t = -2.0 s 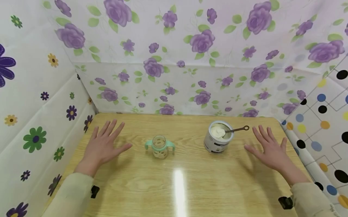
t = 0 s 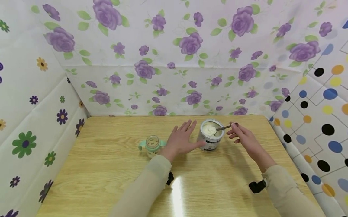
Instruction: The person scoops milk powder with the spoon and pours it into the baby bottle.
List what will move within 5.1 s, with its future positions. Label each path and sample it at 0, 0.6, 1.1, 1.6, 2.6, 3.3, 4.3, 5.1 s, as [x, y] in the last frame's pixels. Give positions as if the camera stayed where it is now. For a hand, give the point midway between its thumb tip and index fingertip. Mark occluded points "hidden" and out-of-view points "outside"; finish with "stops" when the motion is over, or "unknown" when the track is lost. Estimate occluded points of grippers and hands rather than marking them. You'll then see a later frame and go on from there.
left hand: [197, 131] [204, 130] [207, 131] stops
right hand: [228, 123] [228, 120] [224, 117] [220, 117] [223, 123] [229, 121] stops

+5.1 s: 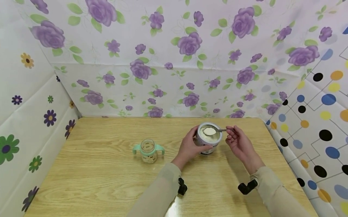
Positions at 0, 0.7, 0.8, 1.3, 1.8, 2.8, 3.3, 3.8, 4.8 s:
dark metal spoon: [221, 130] [220, 131] [220, 131] [220, 130] [221, 130] [222, 129] [209, 116] [167, 129] [157, 136]
left hand: [204, 135] [204, 134] [204, 134] [200, 128] [180, 125] [150, 146] stops
right hand: [228, 126] [227, 125] [227, 125] [227, 125] [227, 125] [229, 124] [216, 111] [176, 120] [162, 127]

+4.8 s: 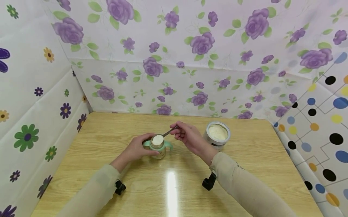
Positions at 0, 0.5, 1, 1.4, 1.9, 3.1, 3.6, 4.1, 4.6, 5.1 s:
dark metal spoon: [167, 133] [166, 134] [166, 135] [166, 137] [167, 138] [166, 133] [166, 133] [166, 132] [190, 118] [229, 120]
right hand: [172, 124] [168, 125] [167, 128] [165, 132] [167, 133] [167, 124] [166, 124] [168, 122] [195, 110] [234, 113]

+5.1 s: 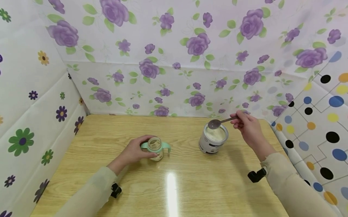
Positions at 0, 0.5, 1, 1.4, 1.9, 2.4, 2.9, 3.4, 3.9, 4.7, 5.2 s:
dark metal spoon: [226, 120] [226, 128] [226, 129] [226, 128] [226, 129] [226, 129] [227, 127] [221, 128] [220, 134] [225, 132] [226, 131]
left hand: [156, 145] [156, 145] [160, 132] [188, 124] [206, 130] [210, 135] stops
right hand: [230, 113] [228, 122] [228, 123] [228, 123] [228, 124] [228, 124] [227, 123] [221, 125] [219, 130] [230, 128] [232, 128]

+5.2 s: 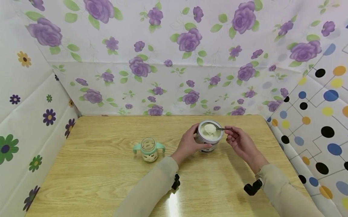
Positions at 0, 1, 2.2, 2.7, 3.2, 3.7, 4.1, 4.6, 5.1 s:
dark metal spoon: [221, 129] [221, 128] [220, 129] [221, 129] [221, 129] [221, 129] [222, 126] [193, 116] [166, 127]
left hand: [205, 133] [205, 134] [204, 132] [192, 126] [158, 133] [150, 143] stops
right hand: [227, 125] [226, 125] [225, 124] [225, 124] [225, 124] [225, 125] [227, 121] [201, 110] [173, 119]

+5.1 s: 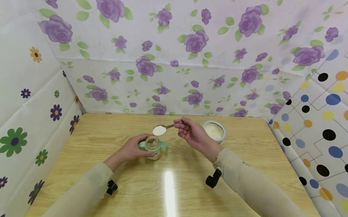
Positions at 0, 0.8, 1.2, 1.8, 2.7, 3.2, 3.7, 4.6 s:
dark metal spoon: [171, 126] [163, 133] [161, 134] stops
right hand: [178, 118] [166, 126] [163, 125] [162, 124] [162, 126] [162, 129] [161, 131] [160, 126]

